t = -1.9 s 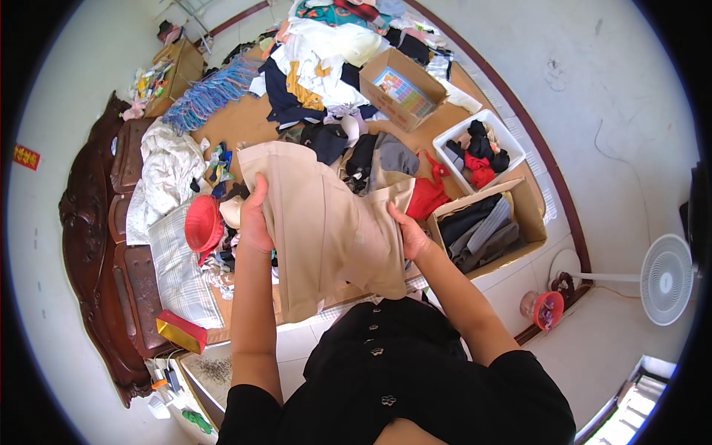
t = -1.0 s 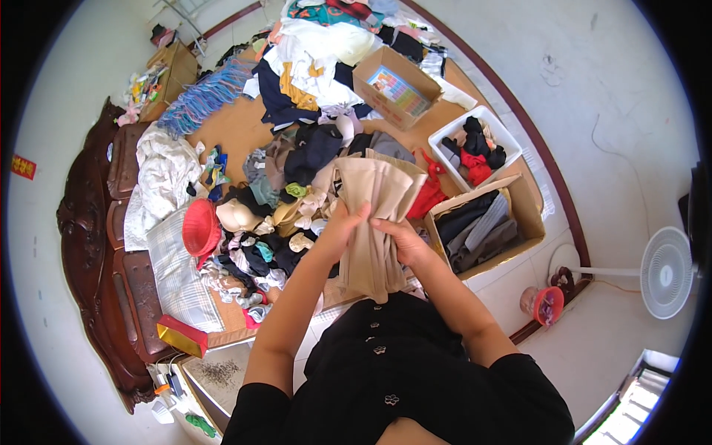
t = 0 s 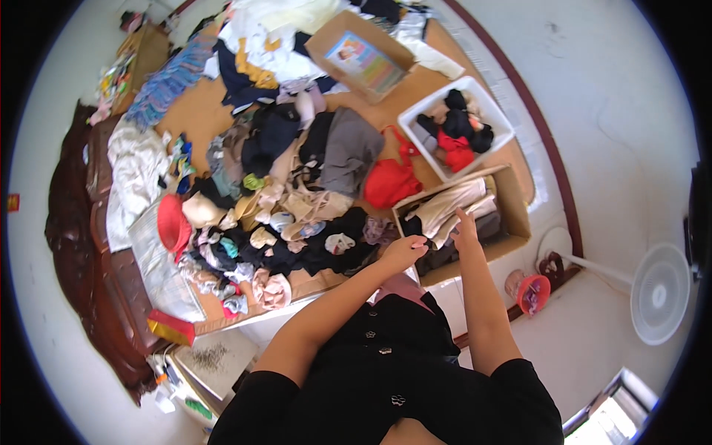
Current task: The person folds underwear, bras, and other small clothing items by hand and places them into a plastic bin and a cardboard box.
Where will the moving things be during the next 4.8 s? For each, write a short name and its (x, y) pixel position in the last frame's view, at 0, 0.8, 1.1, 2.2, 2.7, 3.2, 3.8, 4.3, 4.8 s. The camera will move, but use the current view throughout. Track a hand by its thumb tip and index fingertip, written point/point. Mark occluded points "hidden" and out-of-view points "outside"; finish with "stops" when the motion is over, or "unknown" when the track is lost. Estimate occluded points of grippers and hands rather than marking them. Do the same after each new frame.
gray shorts: (349, 150) (346, 132) (343, 131) (276, 257) (282, 256) (267, 253) (277, 284) (328, 297) (309, 281)
left hand: (425, 249)/(422, 239) (342, 176)/(343, 175) (359, 243)/(368, 257) (319, 212)/(319, 196) (224, 179)/(237, 175) (303, 195)/(311, 177) (285, 201)/(317, 188) (298, 201)/(332, 191) (297, 193)/(332, 185)
right hand: (455, 207)/(463, 209) (442, 221)/(440, 219) (417, 196)/(393, 205) (352, 206)/(367, 177) (470, 134)/(430, 129) (324, 189)/(303, 178) (393, 233)/(386, 218) (457, 200)/(442, 195) (441, 223)/(422, 222)

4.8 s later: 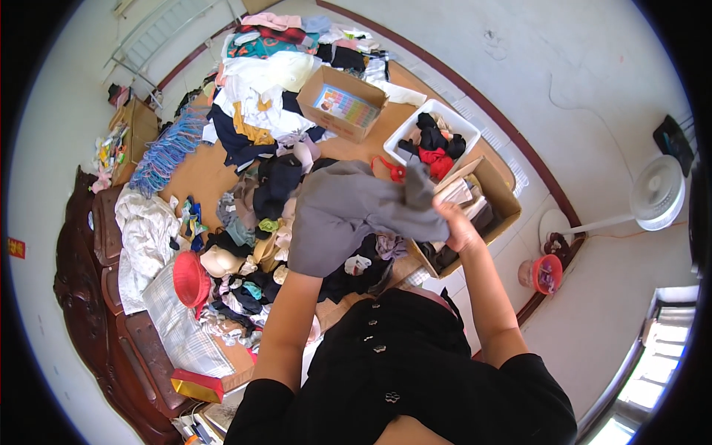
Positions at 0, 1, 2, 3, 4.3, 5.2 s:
gray shorts: (356, 211) (372, 208) (359, 209) (490, 204) (440, 222) (440, 222)
black strappy garment: (325, 176) (325, 176) (325, 176) (325, 176) (341, 176) (373, 192)
left hand: (323, 192)/(348, 185) (308, 219)/(329, 213) (366, 221)/(353, 197) (449, 248)/(443, 237) (365, 212)/(370, 211) (289, 223)/(285, 215)
right hand: (437, 195)/(423, 204) (440, 196)/(421, 165) (350, 216)/(351, 204) (519, 170)/(522, 168) (442, 162)/(429, 161) (374, 248)/(377, 235)

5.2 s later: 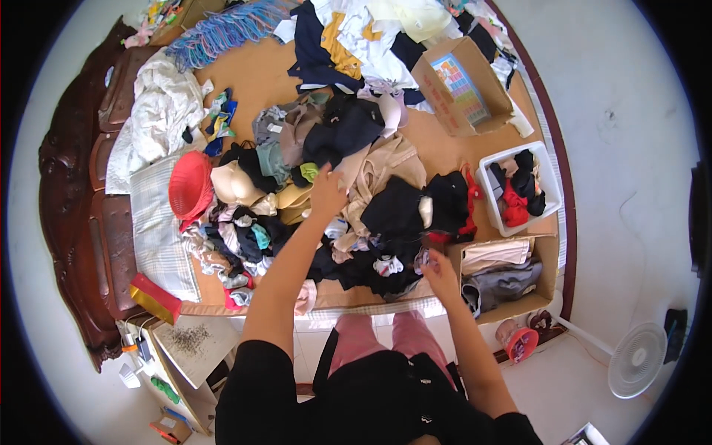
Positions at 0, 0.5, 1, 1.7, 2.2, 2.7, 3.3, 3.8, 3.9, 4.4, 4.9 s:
black bra with pale lining: (347, 122) (354, 149) (388, 264) (384, 267) (384, 267) (414, 249) (404, 265) (373, 271) (373, 271) hidden hidden
dark navy bra top: (332, 137) (332, 137) (332, 137) (361, 141) (309, 139) stops
beige undershirt: (378, 172) (378, 172) (378, 172) (378, 172) (378, 172) (378, 172) (383, 174) (391, 208) (394, 219) (387, 274) (414, 279)
left hand: (343, 187)/(343, 175) (366, 198)/(363, 198) (383, 266)/(386, 263) (356, 178)/(349, 156) (298, 158)/(288, 158) (406, 263)/(410, 255) (358, 217)/(354, 211) (413, 302)/(419, 304) (404, 312)/(409, 315) (370, 272)/(348, 230) (394, 287)/(383, 237)
right hand: (423, 268)/(431, 254) (418, 296)/(418, 292) (408, 272)/(408, 268) (402, 283)/(401, 278) (410, 276)/(410, 270) (437, 212)/(432, 209) (416, 259)/(413, 257) (424, 228)/(391, 230) (416, 231)/(394, 231) (411, 324)/(407, 296) (473, 279)/(461, 279)

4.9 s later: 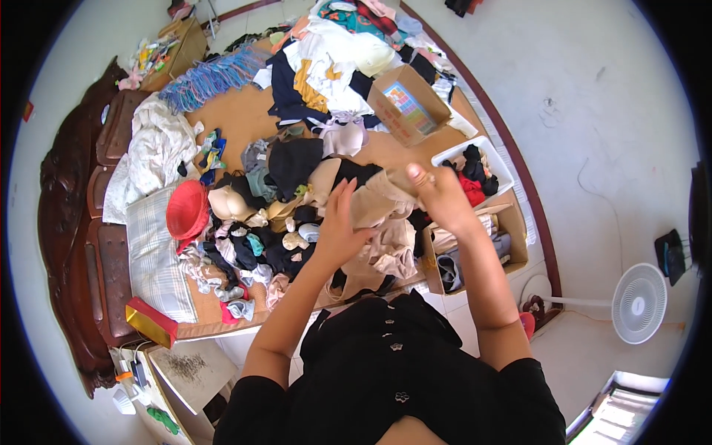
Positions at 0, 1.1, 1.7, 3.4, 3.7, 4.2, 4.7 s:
beige undershirt: (382, 206) (447, 163) (418, 181) (468, 202) (493, 212) (499, 218) (481, 223)
left hand: (370, 229)/(355, 183) (395, 124)/(406, 118) (408, 127)/(411, 134) (392, 194)/(414, 182) (448, 211)/(454, 202) (445, 268)/(443, 256) (440, 277)/(445, 274)
right hand: (410, 166)/(411, 188) (555, 151)/(536, 134) (380, 230)/(401, 182) (393, 252)/(423, 199) (457, 246)/(460, 235) (490, 249)/(491, 229) (446, 269)/(445, 241)

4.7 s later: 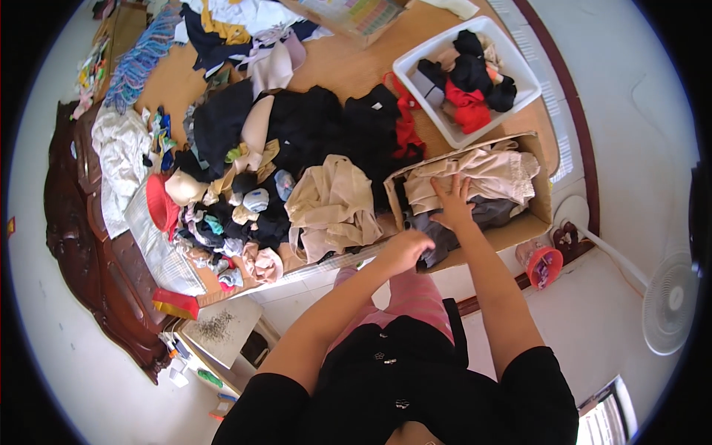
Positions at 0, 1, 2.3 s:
beige undershirt: (473, 178) (449, 217) (449, 217)
beige camisole: (332, 206) (324, 260) (260, 253)
left hand: (415, 246)/(422, 242) (350, 339)/(356, 328) (173, 279)/(118, 215)
right hand: (434, 220)/(433, 181) (323, 231)/(310, 209) (306, 270)/(287, 245)

